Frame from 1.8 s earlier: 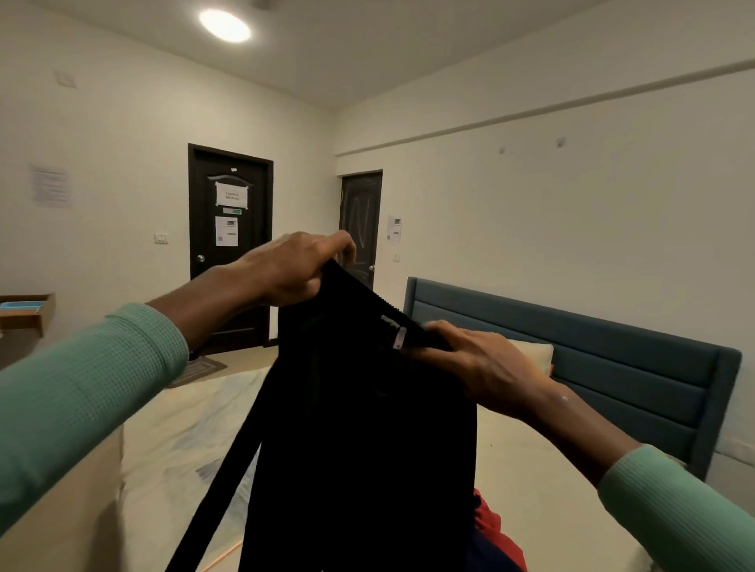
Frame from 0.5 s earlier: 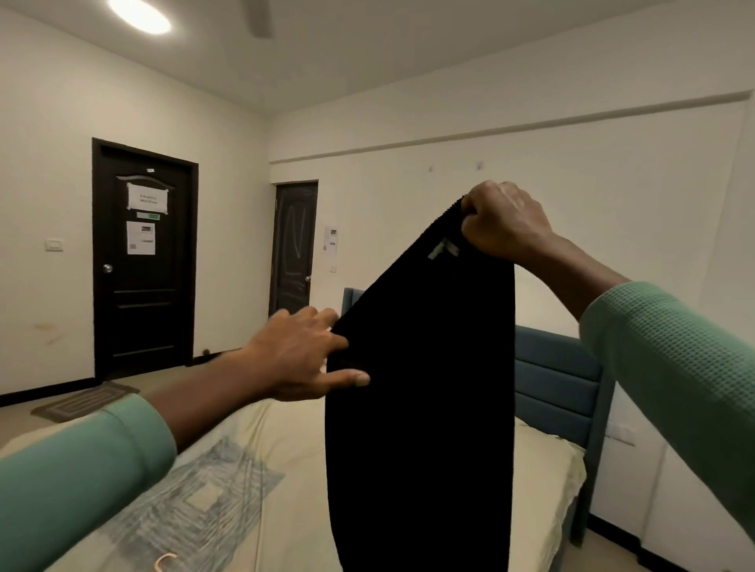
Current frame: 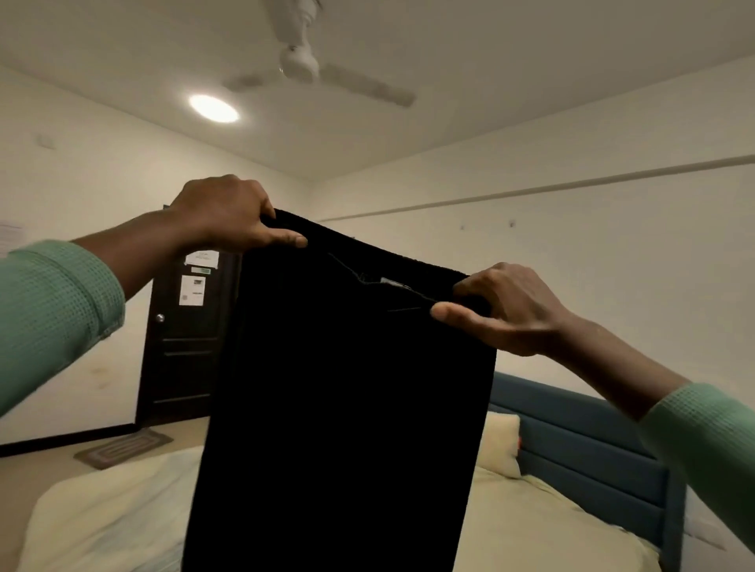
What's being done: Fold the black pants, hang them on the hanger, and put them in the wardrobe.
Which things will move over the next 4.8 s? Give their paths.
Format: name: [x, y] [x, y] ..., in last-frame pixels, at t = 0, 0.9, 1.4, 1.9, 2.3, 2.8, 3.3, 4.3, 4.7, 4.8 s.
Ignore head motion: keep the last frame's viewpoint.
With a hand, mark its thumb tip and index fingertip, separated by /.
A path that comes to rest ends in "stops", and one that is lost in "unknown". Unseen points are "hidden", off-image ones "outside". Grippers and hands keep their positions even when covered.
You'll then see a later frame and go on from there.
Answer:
black pants: [342, 419] [354, 481] [324, 478] [333, 491] [342, 498] outside outside outside outside outside
left hand: [309, 238]/[275, 216] [283, 335]/[249, 322] [263, 356]/[257, 345] [282, 374]/[259, 368] [298, 398]/[290, 406] outside outside outside outside outside
right hand: [442, 296]/[488, 316] [443, 373]/[466, 359] [451, 343]/[434, 333] [422, 371]/[429, 390] [421, 403]/[420, 412] outside outside/[351, 569] outside outside outside

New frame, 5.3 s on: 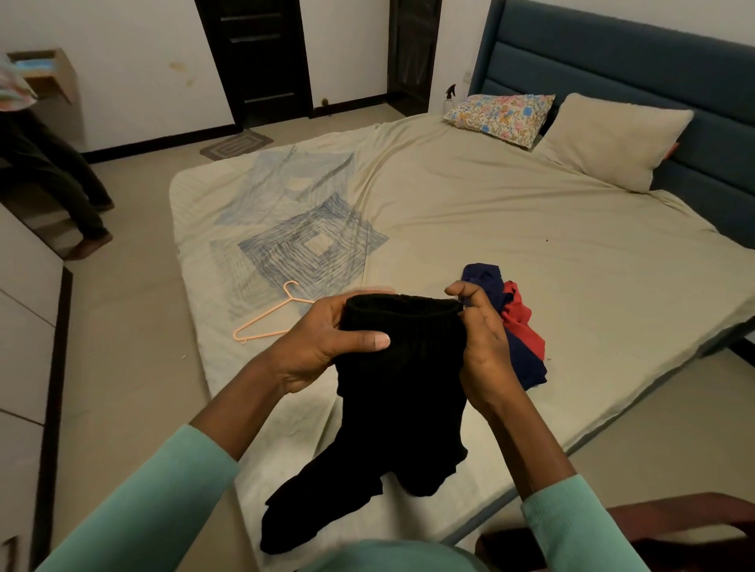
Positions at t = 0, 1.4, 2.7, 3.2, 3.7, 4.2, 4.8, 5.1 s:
black pants: [392, 419] [369, 351] [252, 280] [319, 382] outside [400, 417] [375, 388] [372, 387]
left hand: [387, 345]/[389, 309] [314, 326]/[307, 335] [153, 192]/[133, 196] [287, 393]/[244, 381] outside [334, 403]/[335, 400] [320, 368]/[317, 375] [321, 370]/[319, 375]
right hand: [455, 308]/[442, 290] [386, 209]/[395, 168] [478, 207]/[500, 173] [567, 301]/[587, 282] outside [438, 279]/[441, 256] [367, 304]/[364, 289] [392, 338]/[399, 330]

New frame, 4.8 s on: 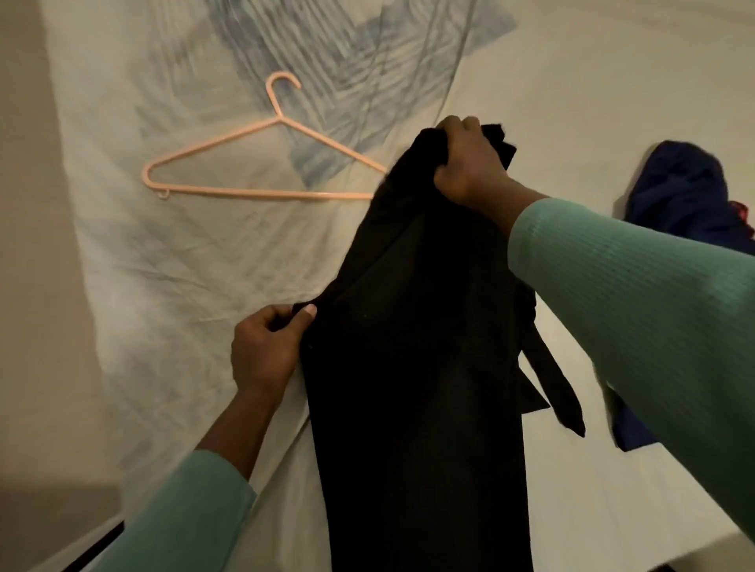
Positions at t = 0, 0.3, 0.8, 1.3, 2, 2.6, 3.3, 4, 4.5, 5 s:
black pants: [419, 372] [415, 376] [421, 400] [430, 399] [430, 386] [440, 439] hidden hidden hidden hidden
left hand: [315, 304]/[307, 314] [316, 311]/[312, 318] [313, 375]/[306, 379] [370, 425]/[376, 412] [377, 431]/[373, 436] [399, 525]/[394, 507] unknown
right hand: [443, 179]/[444, 139] [484, 284]/[502, 266] [503, 422]/[503, 424] [532, 426]/[513, 435] [510, 422]/[503, 442] [496, 486]/[477, 484] unknown

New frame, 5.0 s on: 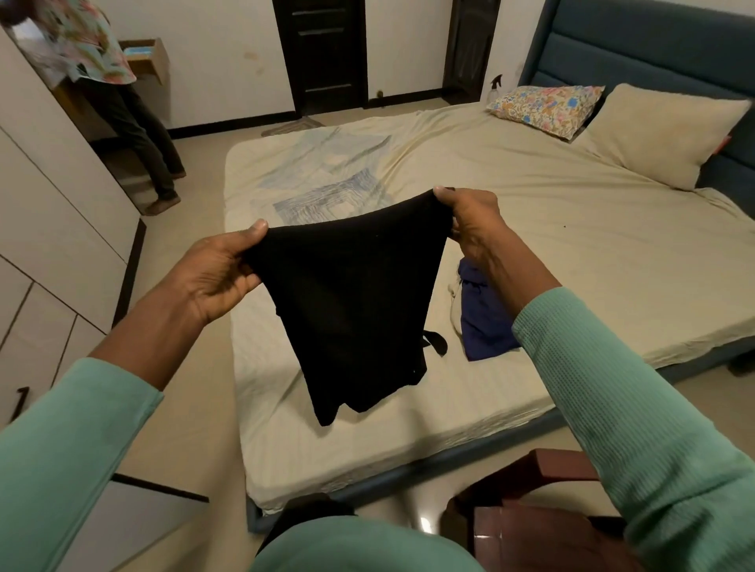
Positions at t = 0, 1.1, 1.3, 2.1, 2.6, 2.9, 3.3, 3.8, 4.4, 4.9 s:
black pants: [356, 301] [375, 329] [336, 318] [320, 325] [323, 323] [332, 324] [329, 326] [331, 325] [337, 324] [336, 331]
left hand: [267, 229]/[270, 230] [296, 298]/[295, 303] [269, 296]/[269, 300] [282, 324]/[279, 317] [394, 366]/[385, 353] [403, 369]/[382, 353] [361, 351]/[369, 347] [358, 350]/[365, 355] [410, 353]/[413, 346] [354, 407]/[357, 386]
right hand: [435, 201]/[437, 200] [391, 224]/[384, 219] [350, 244]/[345, 238] [355, 290]/[352, 288] [406, 346]/[407, 341] [401, 344]/[399, 342] [402, 341]/[407, 339] [406, 347]/[407, 348] [415, 338]/[413, 344] [418, 347]/[419, 346]

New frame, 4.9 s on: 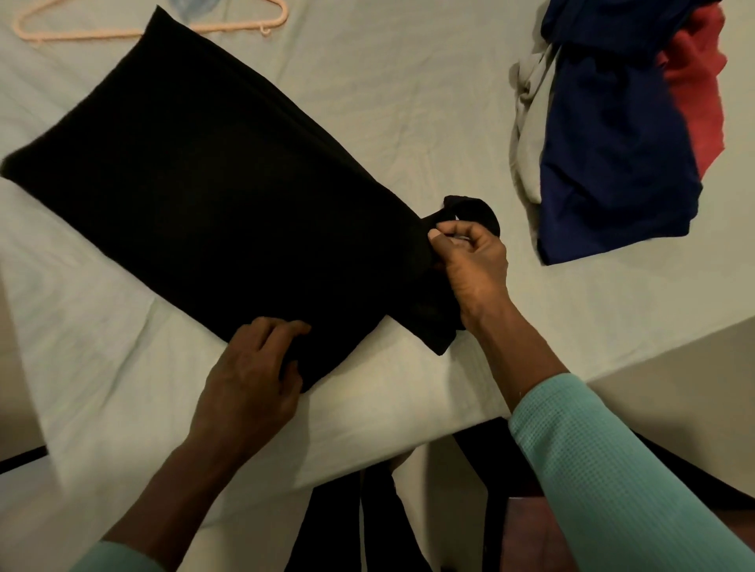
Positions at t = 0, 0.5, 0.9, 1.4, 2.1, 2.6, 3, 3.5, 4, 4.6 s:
black pants: [230, 200] [228, 207] [225, 200] [214, 191] [230, 204] [224, 212] [222, 210] [221, 211] [224, 206] [224, 205]
left hand: [295, 369]/[298, 327] [286, 364]/[294, 347] [244, 336]/[242, 310] [227, 263]/[237, 262] [322, 321]/[305, 276] [299, 343]/[295, 366] [295, 340]/[273, 329] [278, 326]/[272, 322] [309, 374]/[289, 380] [347, 396]/[322, 341]
right hand: [435, 235]/[438, 230] [437, 235]/[437, 230] [439, 235]/[438, 231] [438, 235]/[437, 230] [439, 235]/[438, 231] [427, 243]/[428, 233] [429, 244]/[430, 232] [429, 245]/[430, 235] [444, 234]/[439, 216] [448, 234]/[436, 214]

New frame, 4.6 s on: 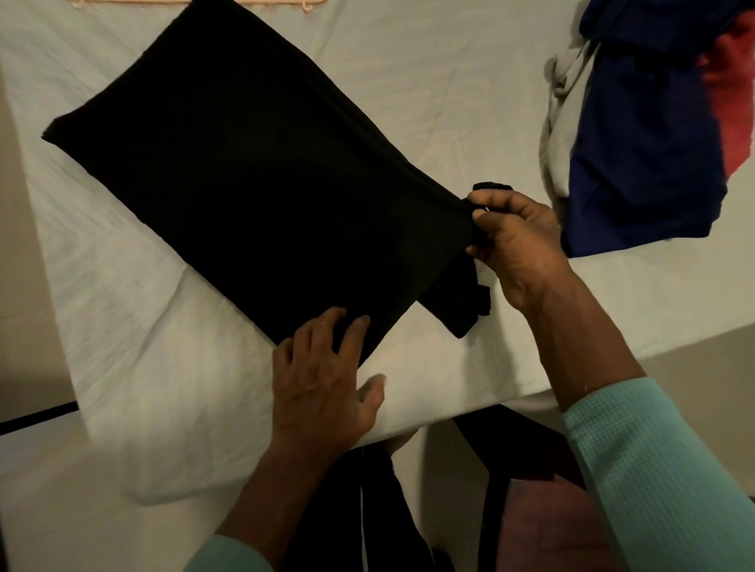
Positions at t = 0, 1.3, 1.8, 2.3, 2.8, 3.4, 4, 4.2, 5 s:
black pants: [265, 177] [265, 162] [286, 180] [269, 169] [257, 148] [259, 148] [256, 159] [256, 159] [292, 203]
peach plastic hanger: [183, 2] [183, 2] [183, 2] [183, 2] [183, 2] [183, 2] outside outside [232, 127]
left hand: [370, 371]/[348, 317] [388, 241]/[373, 214] [271, 75]/[276, 38] outside outside outside outside [129, 17]/outside [264, 145]/[274, 115]
right hand: [478, 221]/[469, 200] [440, 170]/[449, 181] [386, 185]/[424, 148] [317, 149]/[384, 124] [319, 150]/[384, 124] [400, 144]/[406, 148] [286, 125]/[308, 85] [287, 127]/[308, 84] [283, 74]/[309, 87]

